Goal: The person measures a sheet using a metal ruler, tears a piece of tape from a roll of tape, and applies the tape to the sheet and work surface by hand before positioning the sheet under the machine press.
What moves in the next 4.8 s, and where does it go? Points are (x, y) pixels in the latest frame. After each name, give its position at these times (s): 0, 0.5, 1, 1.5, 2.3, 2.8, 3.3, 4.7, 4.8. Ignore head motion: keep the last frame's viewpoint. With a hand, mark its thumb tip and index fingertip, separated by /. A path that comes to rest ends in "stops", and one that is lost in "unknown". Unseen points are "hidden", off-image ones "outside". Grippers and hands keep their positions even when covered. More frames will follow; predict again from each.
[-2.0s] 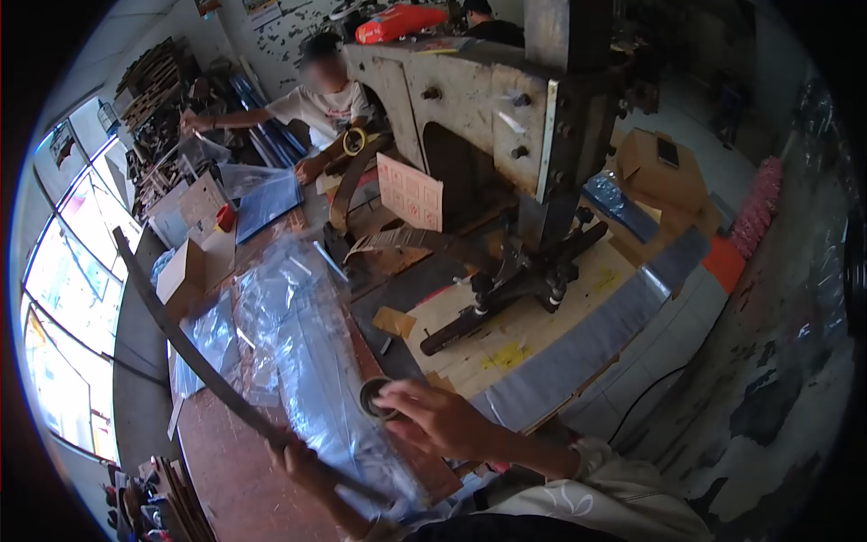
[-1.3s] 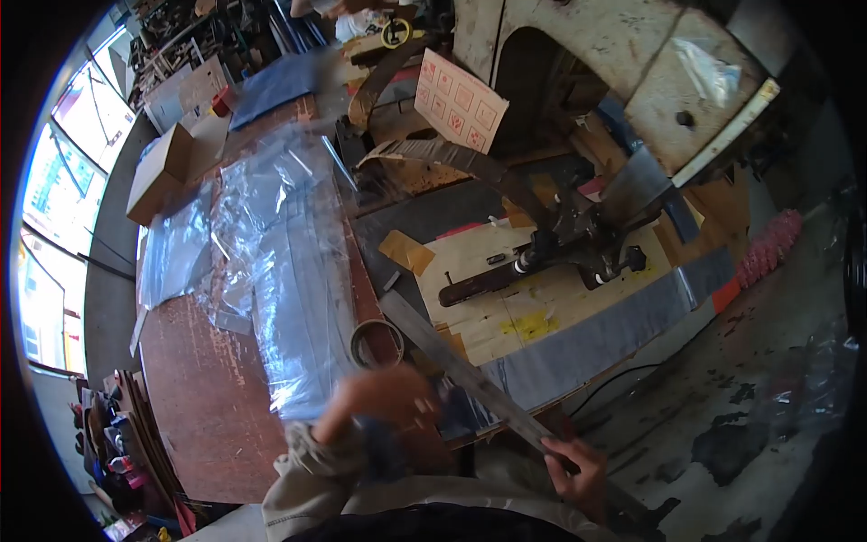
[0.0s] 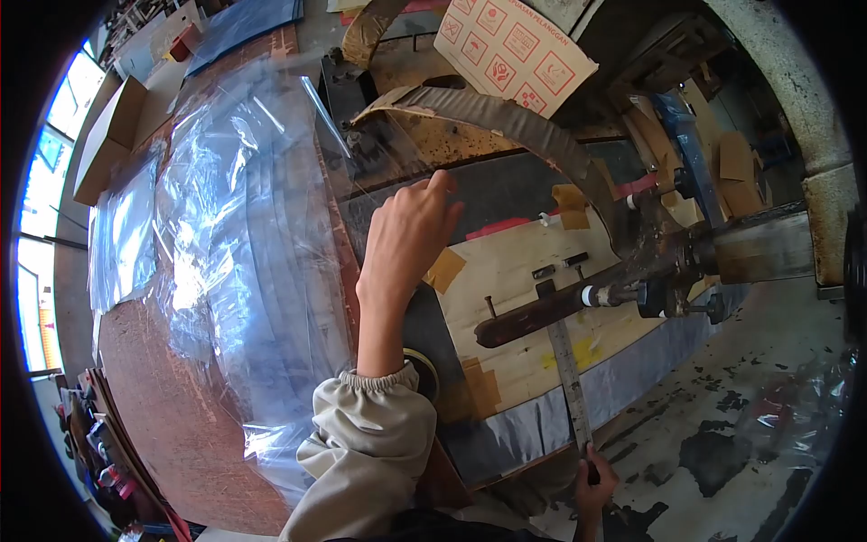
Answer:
long metal ruler: (574, 400) (573, 406) (574, 413) (578, 422) (573, 413) (573, 409) (571, 411) (581, 418) (579, 417)
piece of clear tape: (382, 176) (387, 167) (404, 158) (418, 163) (400, 162) (393, 163) (387, 160) (446, 166) (442, 165)
left hand: (453, 206)/(444, 190) (451, 203)/(443, 186) (448, 200)/(447, 183) (439, 195)/(437, 181) (443, 197)/(440, 184) (444, 203)/(440, 187) (434, 192)/(429, 177) (454, 187)/(451, 169) (447, 186)/(444, 168)

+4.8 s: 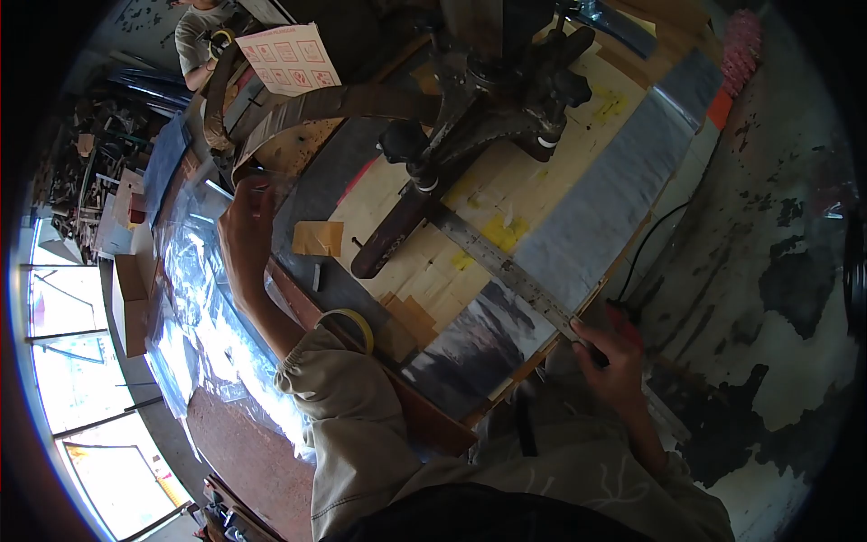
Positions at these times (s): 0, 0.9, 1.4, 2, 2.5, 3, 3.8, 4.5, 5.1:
long metal ruler: (545, 305) (544, 304) (544, 304) (544, 304) (545, 304) (547, 305) (545, 305) (551, 289) (569, 295)
piece of clear tape: (257, 183) (269, 183) (272, 184) (275, 181) (262, 187) (256, 190) (239, 186) (202, 210) (212, 201)
left hand: (269, 191)/(263, 182) (268, 191)/(263, 183) (269, 190)/(263, 181) (275, 189)/(268, 182) (264, 197)/(256, 189) (256, 195)/(253, 200) (242, 185)/(239, 196) (240, 177)/(234, 190) (241, 179)/(233, 187)
right hand: (576, 345)/(576, 322) (576, 347)/(576, 324) (573, 348)/(574, 323) (574, 347)/(574, 324) (577, 350)/(577, 328) (575, 350)/(575, 327) (574, 348)/(575, 327) (582, 349)/(585, 328) (597, 352)/(599, 331)

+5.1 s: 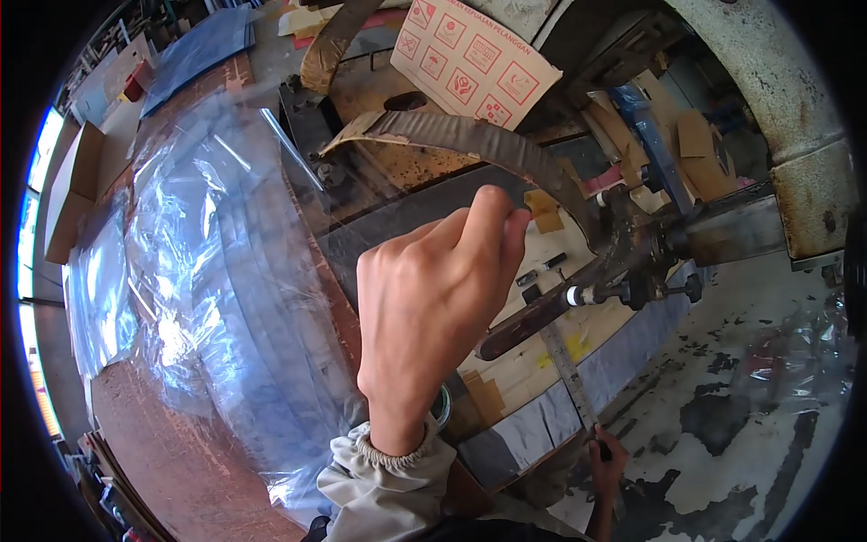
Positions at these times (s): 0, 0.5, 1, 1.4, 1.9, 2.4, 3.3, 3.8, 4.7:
long metal ruler: (580, 398) (601, 383) (600, 381) (596, 382) (597, 380) (597, 387) (599, 387) (597, 380) (598, 378)
piece of clear tape: (406, 196) (401, 199) (418, 203) (439, 205) (420, 212) (487, 237) (479, 287) (477, 263) (395, 210)
left hand: (506, 220)/(491, 221) (516, 227)/(504, 231) (523, 230)/(516, 232) (534, 232)/(533, 230) (521, 229)/(519, 226) (477, 224)/(469, 219) (454, 301)/(423, 277) (475, 269)/(469, 288) (435, 227)/(434, 232)
right hand: (591, 444)/(598, 430) (608, 427)/(614, 412) (609, 423)/(614, 409) (607, 423)/(613, 408) (607, 422)/(611, 407) (606, 421)/(612, 406) stops

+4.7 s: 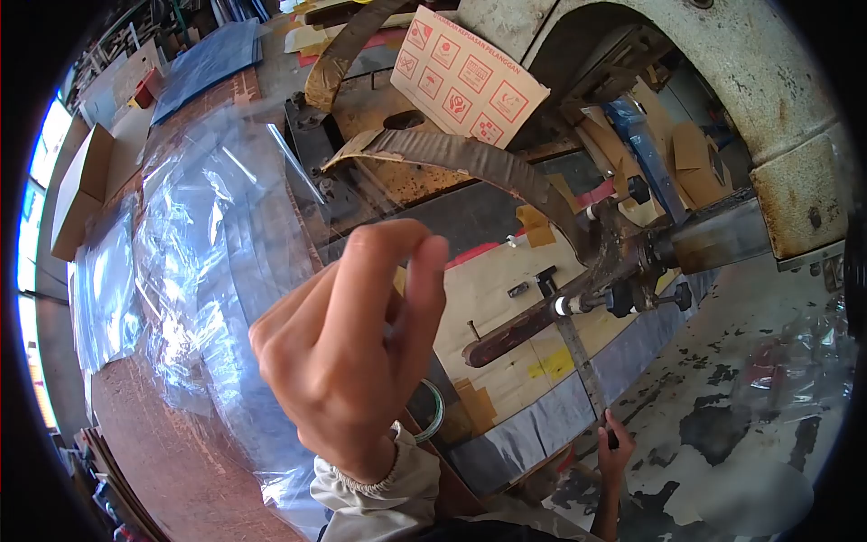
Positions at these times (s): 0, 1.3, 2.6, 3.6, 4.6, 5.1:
long metal ruler: (592, 389) (590, 384) (623, 403) (614, 400) (604, 393) (608, 399)
piece of clear tape: (379, 217) (386, 208) (515, 269) (477, 245) hidden hidden
left hand: (413, 231)/(412, 236) (423, 227)/(415, 247) (499, 262)/(484, 255) (501, 284)/(491, 279) (527, 264)/(539, 267) (535, 275)/(545, 261)

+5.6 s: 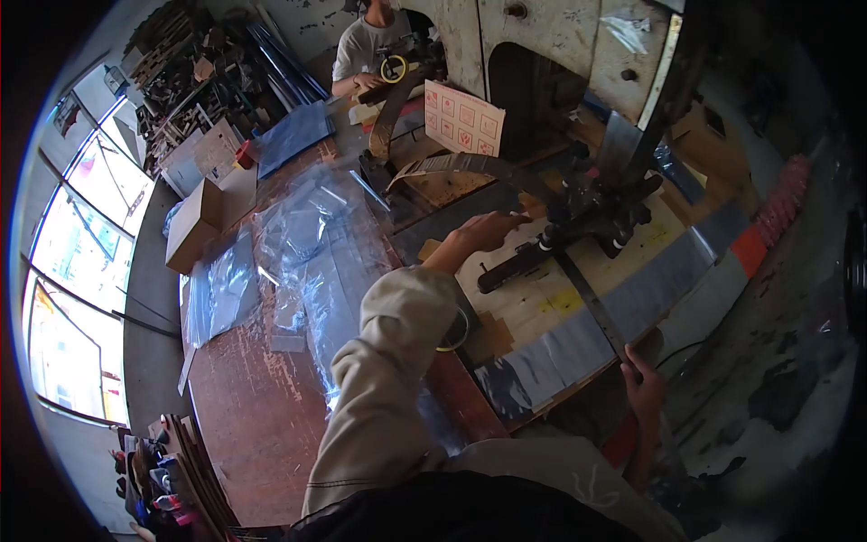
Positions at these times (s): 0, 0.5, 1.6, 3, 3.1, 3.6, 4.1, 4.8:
long metal ruler: (611, 332) (611, 331) (269, 355) (271, 424) stops
piece of clear tape: hidden hidden hidden (548, 350) (549, 349) (552, 347) (579, 374) hidden
left hand: (499, 233)/(527, 221) (517, 351)/(525, 313) (372, 448)/(367, 450) (472, 440)/(470, 438) (464, 439)/(462, 437) (482, 432)/(479, 430) (568, 376)/(565, 376) (638, 376)/(637, 369)
right hand: (625, 364)/(630, 347) (625, 366)/(630, 348) (396, 453)/(372, 412) (542, 359)/(542, 337) (543, 358)/(540, 335) (548, 355)/(545, 343) (581, 342)/(580, 339) (804, 252)/(806, 244)

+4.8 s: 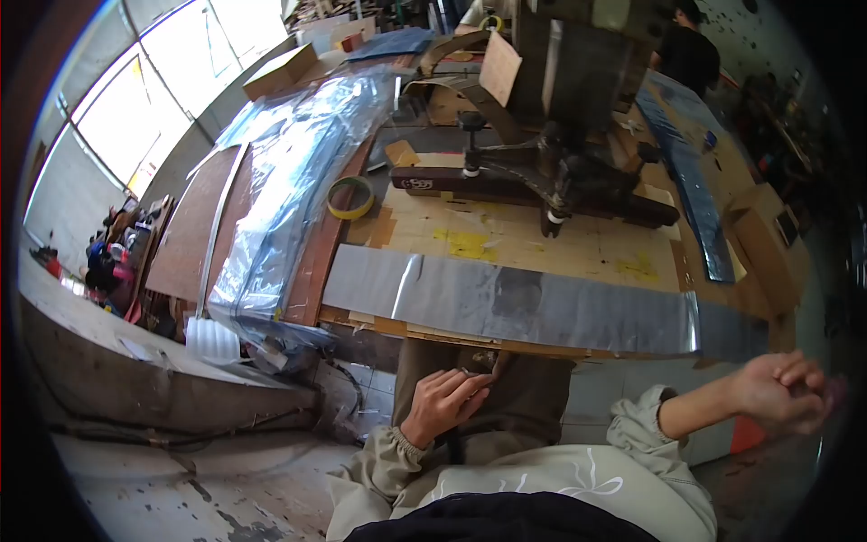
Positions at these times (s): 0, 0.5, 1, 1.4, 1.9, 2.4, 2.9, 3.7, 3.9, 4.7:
piece of clear tape: hidden hidden (507, 299) (478, 307) (471, 312) (478, 294) (473, 293) (470, 291) (471, 286) (469, 276)
left hand: (484, 389)/(487, 377) (709, 416)/(737, 397) (502, 377)/(506, 309) (460, 337)/(458, 309) (453, 309)/(448, 258) (454, 292)/(457, 259) (449, 283)/(453, 253) (442, 279)/(450, 258) (446, 281)/(448, 257) (445, 276)/(450, 250)

